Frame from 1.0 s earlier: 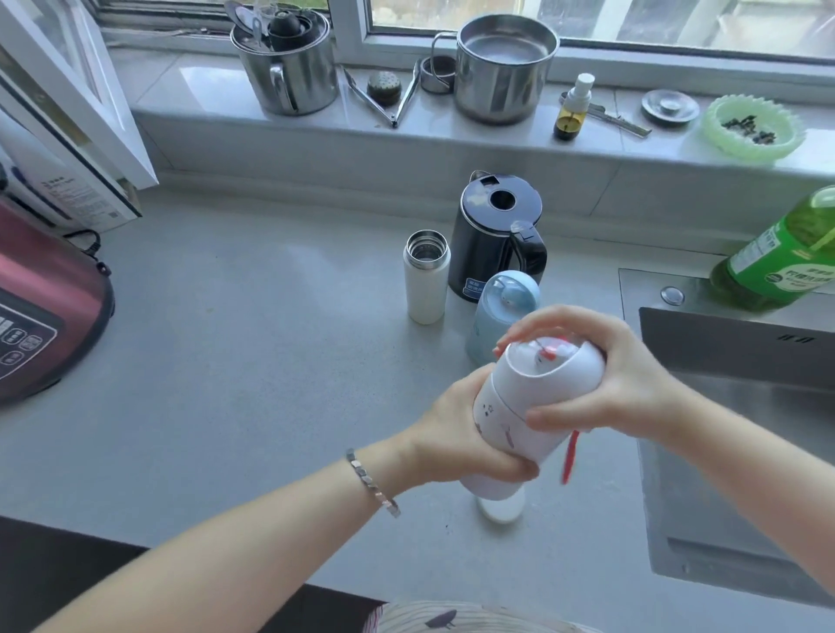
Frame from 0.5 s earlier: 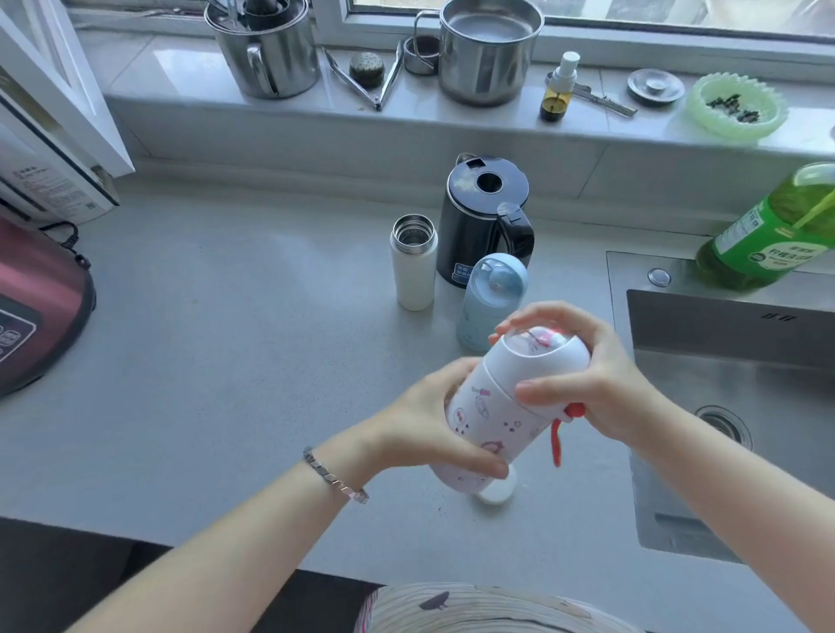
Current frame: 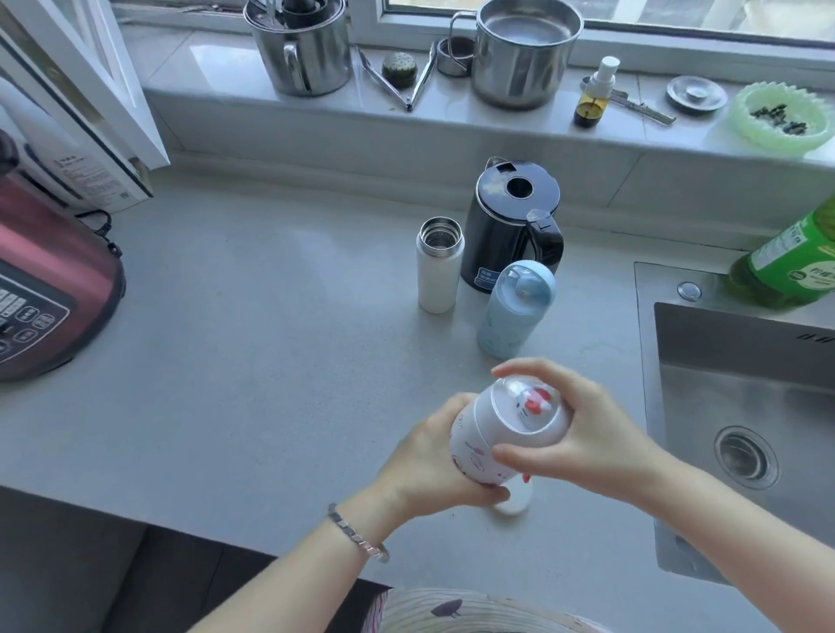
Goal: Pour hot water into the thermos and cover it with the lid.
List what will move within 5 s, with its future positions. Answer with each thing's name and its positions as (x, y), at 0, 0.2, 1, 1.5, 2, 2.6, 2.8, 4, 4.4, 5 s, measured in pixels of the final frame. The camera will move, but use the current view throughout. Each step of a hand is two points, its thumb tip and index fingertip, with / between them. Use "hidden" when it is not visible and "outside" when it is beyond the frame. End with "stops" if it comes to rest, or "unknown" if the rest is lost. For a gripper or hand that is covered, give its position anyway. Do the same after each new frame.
white patterned bottle with red strap: (502, 431) (474, 372) (460, 348) stops
cream steel thermos: (440, 266) (440, 266) (440, 266) (440, 266) (441, 262) (417, 430) (469, 444) hidden hidden hidden
round white thermos lid: (513, 496) (513, 496) (512, 488) (561, 418) (623, 325) (570, 399) (562, 429) (530, 432) (535, 431) (523, 418)
left hand: (505, 494)/(499, 408) (446, 425)/(424, 383) (415, 462)/(416, 452) (396, 369)/(385, 349) (458, 271)/(440, 238) (459, 458)/(435, 404) (507, 475)/(486, 419) (531, 472)/(524, 403) (540, 467)/(527, 398) (544, 455)/(527, 404)
right hand: (493, 458)/(486, 374) (463, 391)/(465, 328) (501, 512)/(503, 442) (538, 447)/(548, 393) (591, 369)/(601, 317) (548, 443)/(551, 376) (539, 465)/(540, 397) (503, 452)/(527, 398) (514, 433)/(525, 371) (505, 394)/(542, 394)

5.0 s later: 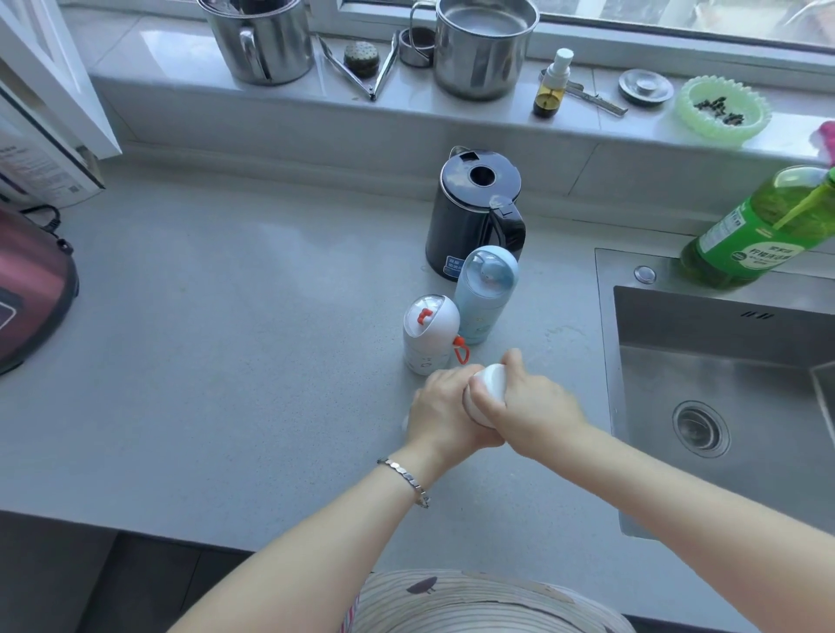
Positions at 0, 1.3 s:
round white thermos lid: (487, 394) (364, 270)
left hand: (511, 431)/(494, 384) (399, 290)/(358, 261)
right hand: (473, 375)/(507, 373) (504, 381)/(504, 372)

